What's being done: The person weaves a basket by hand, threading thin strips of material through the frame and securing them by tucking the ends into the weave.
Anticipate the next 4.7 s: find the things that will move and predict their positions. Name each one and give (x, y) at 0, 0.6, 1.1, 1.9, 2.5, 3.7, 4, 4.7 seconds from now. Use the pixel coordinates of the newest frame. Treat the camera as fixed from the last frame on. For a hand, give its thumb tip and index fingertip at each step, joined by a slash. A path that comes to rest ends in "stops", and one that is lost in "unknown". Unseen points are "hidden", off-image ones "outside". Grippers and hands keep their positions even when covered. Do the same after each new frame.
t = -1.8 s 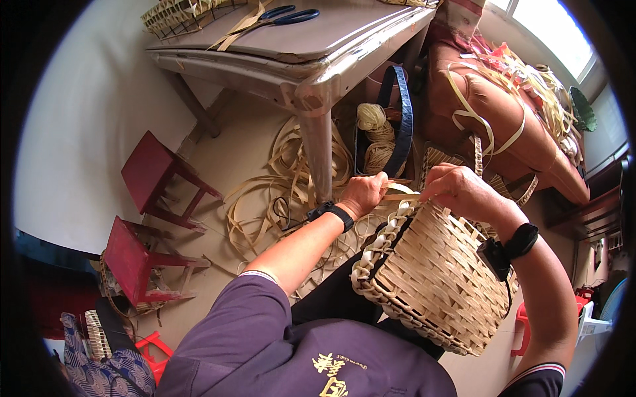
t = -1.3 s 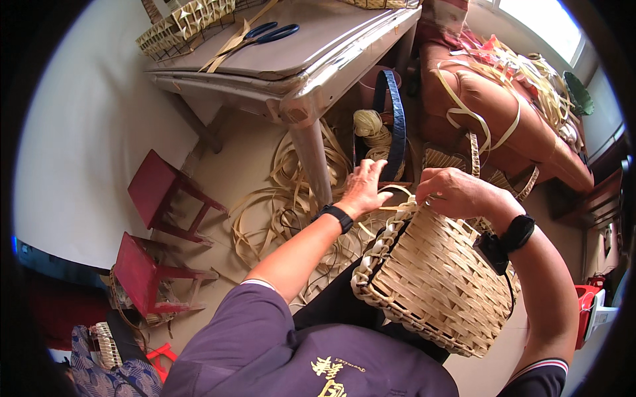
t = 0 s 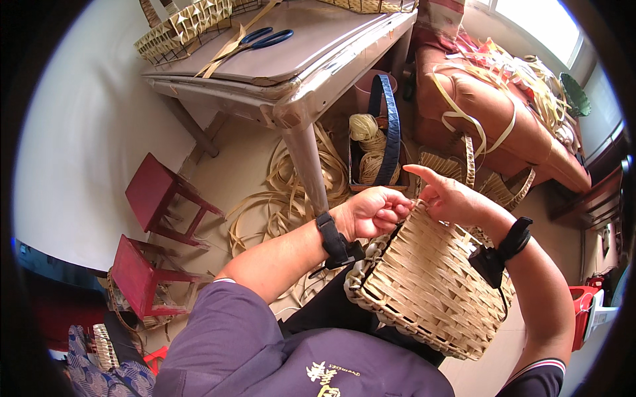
thin tan weaving strip: (414, 203) (417, 205) (417, 202) (416, 205) (420, 204) (440, 201) (515, 219) (466, 233)
left hand: (414, 209)/(418, 214) (417, 211)/(419, 214) (419, 208)/(414, 212) (418, 209)/(416, 214) (420, 208)/(418, 214) (439, 227)/(439, 212) (482, 228)/(470, 234) (356, 176)/(349, 192)
right hand: (443, 222)/(416, 180) (438, 225)/(435, 177) (439, 214)/(431, 203) (436, 214)/(438, 213) (438, 216)/(442, 213) (456, 219)/(460, 224) (561, 238)/(556, 245) (550, 298)/(549, 303)

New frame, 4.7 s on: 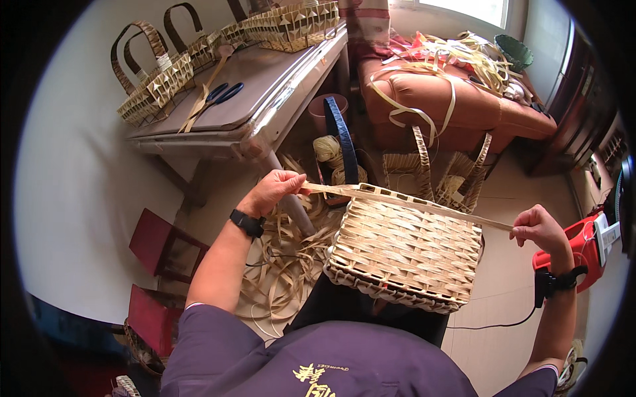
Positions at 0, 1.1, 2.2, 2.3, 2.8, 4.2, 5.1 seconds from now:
thin tan weaving strip: (409, 203) (394, 187) (389, 197) (389, 197) (397, 198) (405, 197) (428, 201)
left hand: (312, 187)/(311, 202) (389, 193)/(386, 191) (385, 200)/(380, 199) (388, 202)/(383, 200) (394, 202)/(390, 197) (406, 210)/(413, 211) (428, 207)/(422, 205)
right hand: (520, 234)/(522, 239) (422, 197)/(427, 199) (410, 208)/(400, 204) (409, 209)/(398, 204) (411, 213)/(404, 213) (413, 206)/(414, 204) (440, 205)/(441, 206)

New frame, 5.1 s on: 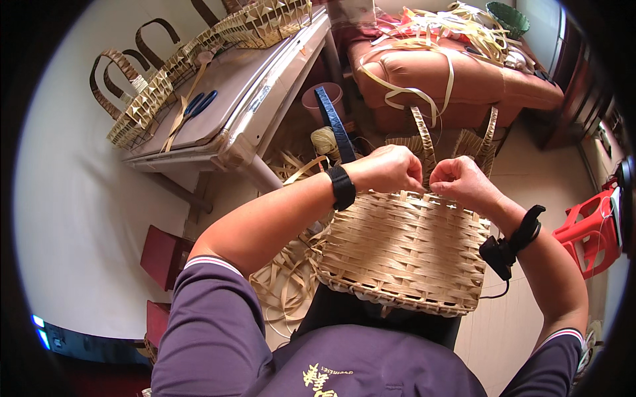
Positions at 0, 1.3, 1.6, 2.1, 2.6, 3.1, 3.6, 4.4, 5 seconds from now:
thin tan weaving strip: (427, 192) (426, 193) (437, 192) (445, 190) (441, 190) (454, 193) (454, 199) (443, 196) (451, 198)
left hand: (428, 198)/(421, 197) (420, 199)/(429, 189) (437, 200)/(443, 178) (454, 197)/(451, 184) (442, 201)/(455, 191) (455, 200)/(457, 202) (450, 198)/(444, 198) (442, 201)/(437, 201) (452, 208)/(456, 196)
right hand: (441, 195)/(443, 196) (439, 213)/(431, 205) (440, 202)/(434, 201) (450, 203)/(445, 197) (462, 207)/(456, 198) (470, 216)/(470, 214) (489, 201)/(484, 192) (456, 213)/(444, 207) (459, 214)/(447, 210)

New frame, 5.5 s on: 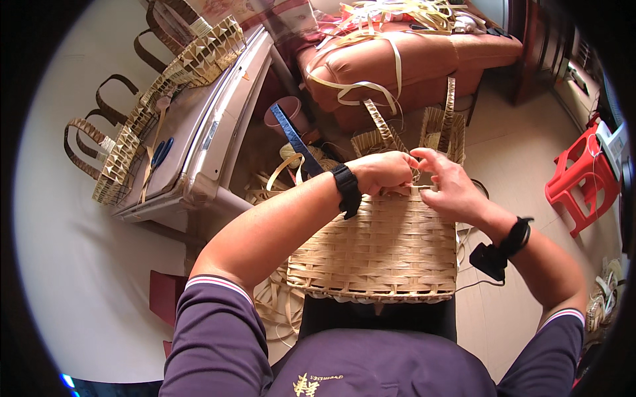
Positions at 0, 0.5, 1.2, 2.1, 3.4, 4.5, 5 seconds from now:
thin tan weaving strip: (419, 187) (422, 186) (467, 174) (441, 191) (477, 199) (513, 209) (517, 174)
left hand: (416, 196)/(426, 180) (424, 197)/(437, 182) (460, 183)/(452, 193) (433, 193)/(421, 193) (292, 196)/(308, 183) (333, 199)/(338, 191) (418, 185)/(425, 176)
right hand: (435, 193)/(426, 167) (433, 194)/(443, 193) (491, 173)/(491, 179) (462, 203)/(456, 202) (524, 201)/(522, 204) (584, 222)/(580, 224) unknown

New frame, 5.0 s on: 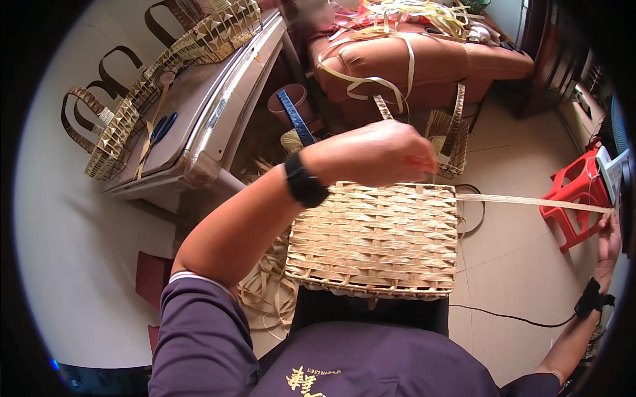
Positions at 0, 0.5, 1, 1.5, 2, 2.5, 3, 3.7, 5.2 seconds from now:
rectangular woven basket: (374, 240) (374, 240) (374, 240) (374, 240) (374, 240) (374, 240) (381, 237) (384, 238) (389, 239)
thin tan weaving strip: (523, 184) (530, 131) (426, 117) (476, 175) (497, 183) (495, 187) (480, 145) (492, 181) (474, 169)
left hand: (429, 183)/(436, 175) (527, 171)/(521, 174) (340, 57)/(354, 51) (414, 185)/(411, 181) (450, 183)/(449, 176) (450, 186)/(445, 179) (449, 194)/(447, 191) (449, 194)/(444, 188) (469, 188)/(467, 180)

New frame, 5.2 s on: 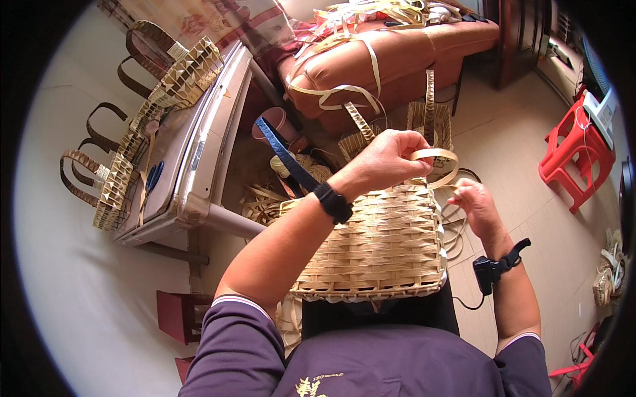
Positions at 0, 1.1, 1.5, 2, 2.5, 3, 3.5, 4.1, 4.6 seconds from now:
thin tan weaving strip: (443, 157) (443, 180) (454, 191) (459, 171) (432, 137) (435, 102) (400, 121) (402, 150) (391, 153)
left hand: (438, 178)/(435, 170) (426, 183)/(419, 179) (419, 186)/(417, 182) (419, 193)/(434, 183) (418, 190)/(425, 179) (448, 152)/(440, 158) (357, 80)/(363, 79) (365, 163)/(360, 159) (351, 149)/(350, 153)
right hand: (466, 197)/(463, 202) (467, 187)/(473, 191) (489, 206)/(495, 212) (503, 144)/(509, 159) (449, 83)/(454, 86) (484, 63)/(470, 61) (453, 158)/(451, 172) (462, 166)/(462, 171) (465, 170)/(465, 175)

